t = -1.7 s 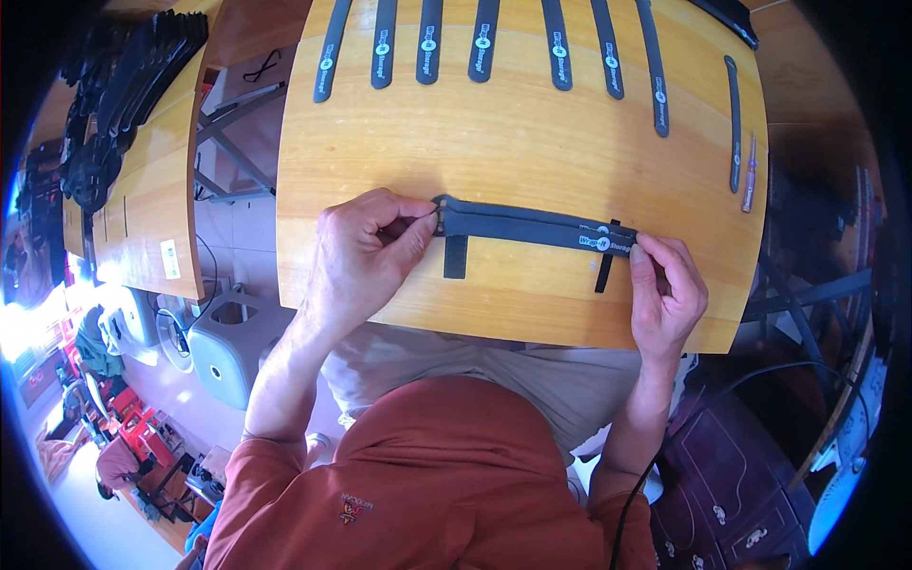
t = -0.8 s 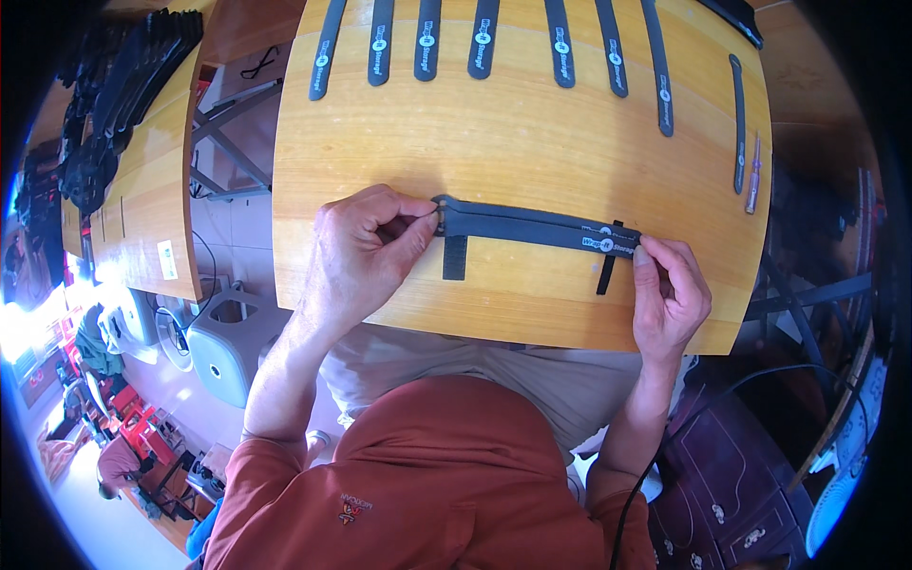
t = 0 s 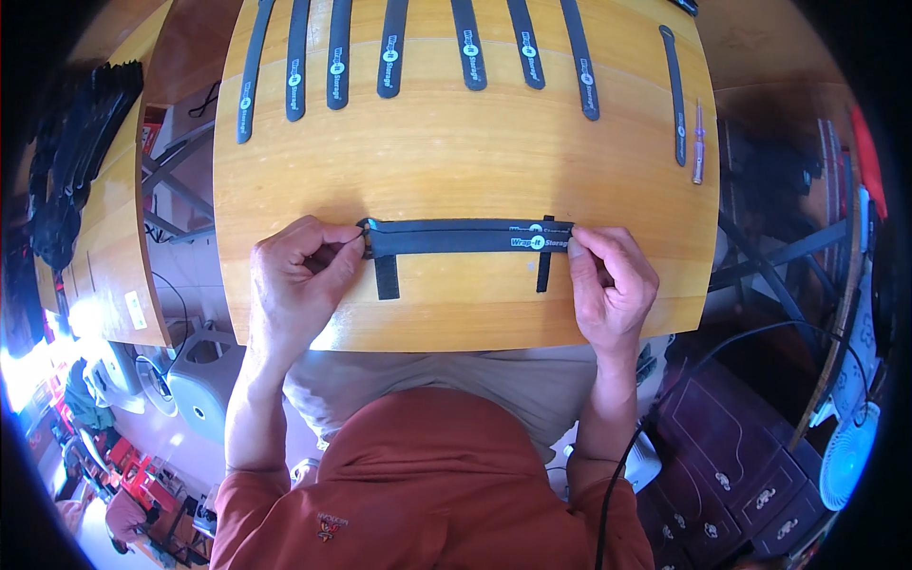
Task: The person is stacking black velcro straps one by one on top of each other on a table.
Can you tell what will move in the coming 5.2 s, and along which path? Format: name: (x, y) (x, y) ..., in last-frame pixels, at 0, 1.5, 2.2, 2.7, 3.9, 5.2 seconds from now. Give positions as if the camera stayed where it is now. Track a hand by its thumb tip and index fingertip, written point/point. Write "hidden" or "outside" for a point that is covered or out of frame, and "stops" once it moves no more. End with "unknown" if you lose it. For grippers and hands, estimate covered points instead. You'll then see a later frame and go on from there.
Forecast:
left hand: (356, 242)/(354, 242) (359, 245)/(355, 239) (359, 246)/(356, 239) (356, 246)/(354, 242) (358, 228)/(358, 212) (355, 264)/(360, 231)
right hand: (578, 242)/(578, 232) (579, 241)/(580, 230) (579, 240)/(580, 232) (578, 242)/(579, 233) (490, 268)/(493, 229) (629, 168)/(638, 154)

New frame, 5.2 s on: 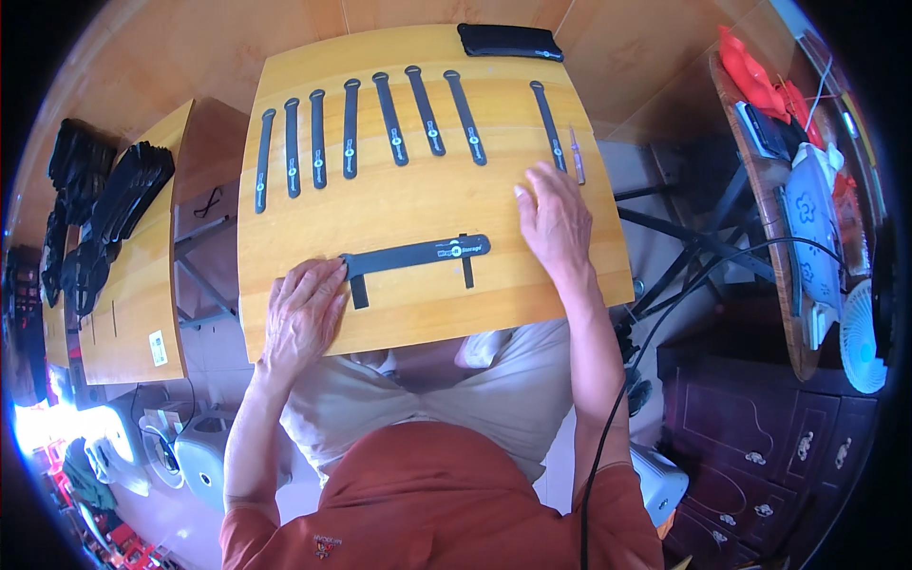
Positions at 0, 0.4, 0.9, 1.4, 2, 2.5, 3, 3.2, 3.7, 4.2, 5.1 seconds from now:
black velcro strap: (549, 125) (537, 140) (535, 246) (535, 306) (445, 350) (427, 300) (423, 278) (423, 274) (416, 268) stops
left hand: (339, 295)/(341, 270) (330, 298)/(329, 283) (389, 356)/(386, 347) (543, 348)/(543, 347) (395, 334)/(402, 333) (365, 310)/(371, 299) (356, 292)/(354, 286) (350, 287)/(350, 280) (345, 280)/(346, 277) stops
right hand: (520, 191)/(527, 180) (532, 201)/(542, 197) (530, 326)/(548, 303) (527, 373)/(527, 368) (513, 362)/(517, 355) (499, 296)/(502, 282) (498, 271)/(499, 259) (502, 265)/(498, 252) (502, 256)/(499, 246) stops

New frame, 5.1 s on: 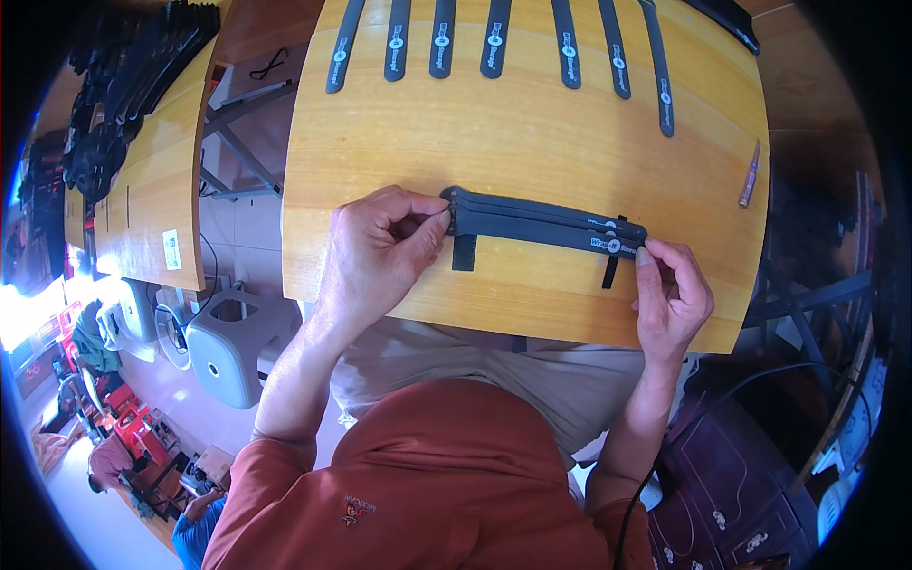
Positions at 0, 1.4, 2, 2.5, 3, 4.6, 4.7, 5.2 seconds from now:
black velcro strap: (546, 232) (542, 234) (541, 233) (540, 233) (542, 231) (505, 219) (547, 221) (547, 221)
left hand: (441, 217)/(440, 212) (435, 222)/(433, 214) (433, 221)/(433, 215) (435, 219)/(433, 215) (439, 219)/(435, 210) (438, 203)/(433, 191) (438, 202)/(433, 190) (424, 203)/(421, 192)
right hand: (642, 253)/(645, 245) (640, 254)/(643, 246) (637, 255)/(641, 247) (636, 252)/(640, 244) (636, 250)/(641, 243) (526, 255)/(551, 212) (480, 269)/(508, 212) (578, 266)/(607, 227)

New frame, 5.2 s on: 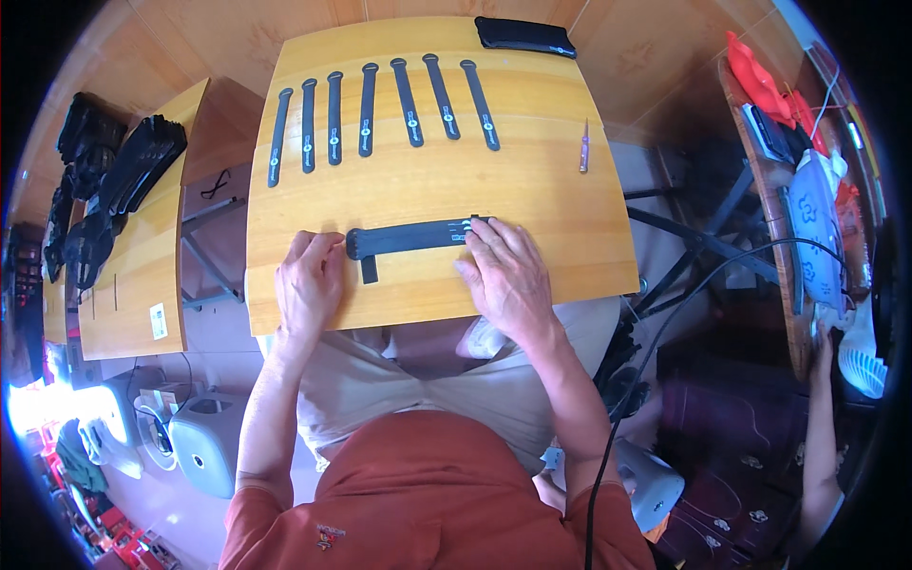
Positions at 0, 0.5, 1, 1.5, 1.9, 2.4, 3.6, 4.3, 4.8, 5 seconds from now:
black velcro strap: (480, 104) (493, 110) (545, 207) (552, 284) (491, 313) (442, 293) (423, 248) stops
left hand: (341, 253)/(338, 246) (366, 289)/(358, 256) (366, 291)/(353, 249) (525, 353)/(522, 329) (503, 318)/(515, 323) (376, 290)/(378, 286) (352, 259)/(354, 258) (353, 267)/(351, 265) stops
right hand: (461, 266)/(473, 232) (493, 178)/(506, 158) (529, 293)/(546, 268) (546, 352)/(546, 348) (518, 385)/(517, 381) (520, 308)/(525, 303) (505, 247)/(505, 238) stops

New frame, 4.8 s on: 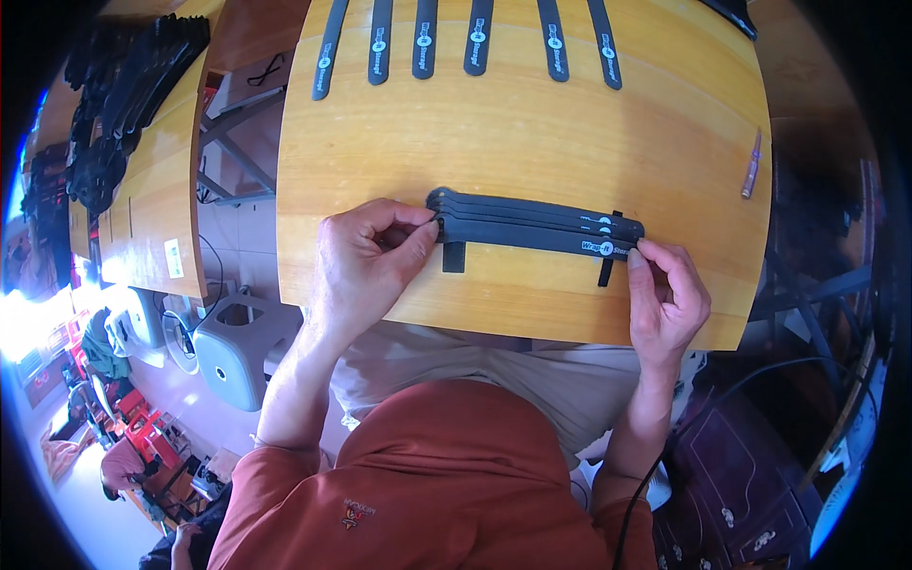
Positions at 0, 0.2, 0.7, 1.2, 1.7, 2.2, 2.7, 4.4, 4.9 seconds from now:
right hand: (635, 253)/(640, 245) (636, 254)/(641, 246) (633, 254)/(638, 247) (633, 254)/(637, 247) (634, 253)/(638, 246) (630, 254)/(635, 248) (629, 256)/(635, 250) (623, 260)/(631, 241) (543, 279)/(582, 228)

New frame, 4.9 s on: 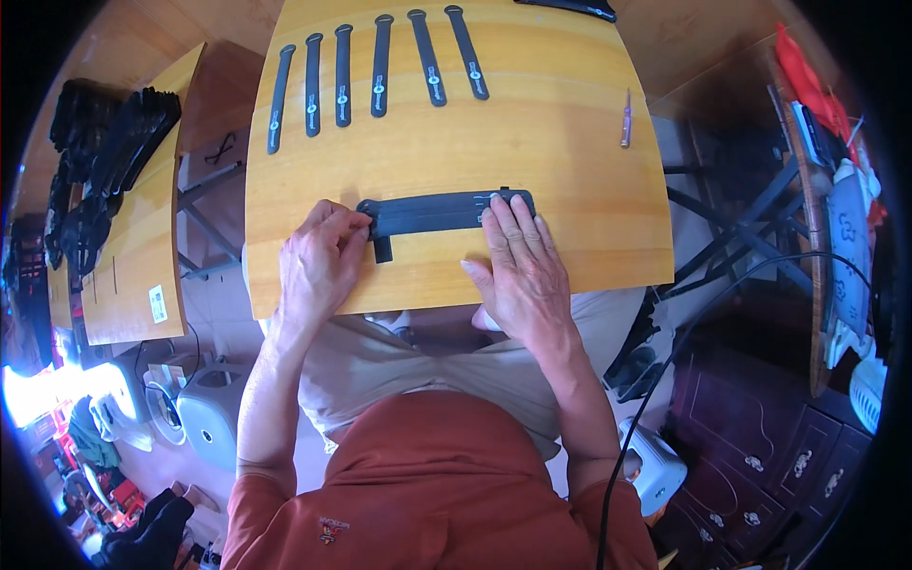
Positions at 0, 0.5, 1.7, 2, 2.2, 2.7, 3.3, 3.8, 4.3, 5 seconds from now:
black velcro strap: (467, 51) (467, 51) (549, 168) (435, 314) (434, 314) (443, 274) (439, 228) stops
left hand: (361, 233)/(362, 225) (358, 254)/(365, 226) (441, 289)/(434, 244) (422, 283)/(438, 236) (391, 285)/(387, 227) (370, 280)/(367, 265) (363, 239)/(363, 234) (361, 239)/(363, 238) stops
right hand: (464, 264)/(485, 214) (476, 263)/(491, 215) (549, 221)/(545, 202) (482, 376)/(474, 372) (491, 365)/(503, 358) (537, 267)/(536, 259) (531, 224)/(533, 214) stops

